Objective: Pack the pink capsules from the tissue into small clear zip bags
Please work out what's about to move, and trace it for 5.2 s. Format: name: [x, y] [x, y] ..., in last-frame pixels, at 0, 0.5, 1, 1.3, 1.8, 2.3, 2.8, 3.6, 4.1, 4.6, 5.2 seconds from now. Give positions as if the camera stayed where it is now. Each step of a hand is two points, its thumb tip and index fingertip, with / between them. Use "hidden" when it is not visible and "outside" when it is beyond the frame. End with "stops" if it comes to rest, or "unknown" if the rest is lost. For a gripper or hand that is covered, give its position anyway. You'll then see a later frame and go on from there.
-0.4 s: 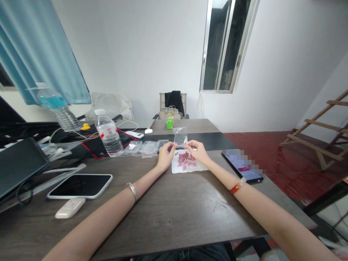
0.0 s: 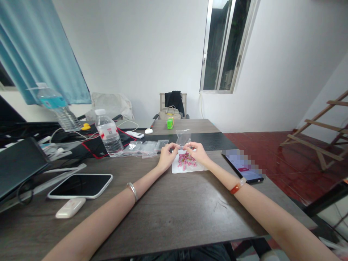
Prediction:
small clear zip bag: [183, 138] [184, 139] [185, 140] [185, 141] [172, 133] [157, 145] hidden hidden hidden hidden hidden
left hand: [179, 147]/[179, 150] [180, 148]/[181, 149] [180, 148]/[181, 150] [180, 149]/[181, 151] [167, 139]/[167, 145] [156, 149]/[153, 150] [169, 140]/[169, 136] [167, 144]/[166, 139] [166, 143]/[166, 139] [166, 143]/[165, 138] [163, 141]/[161, 134]
right hand: [185, 148]/[183, 150] [183, 148]/[183, 151] [183, 149]/[182, 152] [183, 149]/[181, 153] [171, 141]/[172, 146] [160, 150]/[163, 148] [172, 144]/[176, 145] [167, 183]/[172, 188] [167, 184]/[174, 188] stops

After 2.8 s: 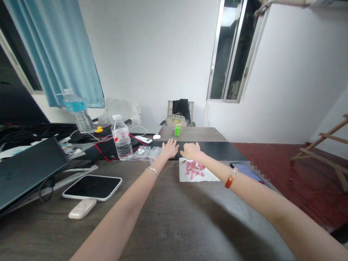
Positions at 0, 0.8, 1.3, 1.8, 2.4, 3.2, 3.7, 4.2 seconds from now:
left hand: [177, 147]/[177, 142] [175, 150]/[174, 145] [175, 150]/[174, 145] [174, 149]/[173, 144] [171, 147]/[170, 140] [156, 149]/[152, 148] [166, 160]/[164, 156] [177, 154]/[174, 154]
right hand: [181, 151]/[184, 152] [175, 191]/[181, 196] stops

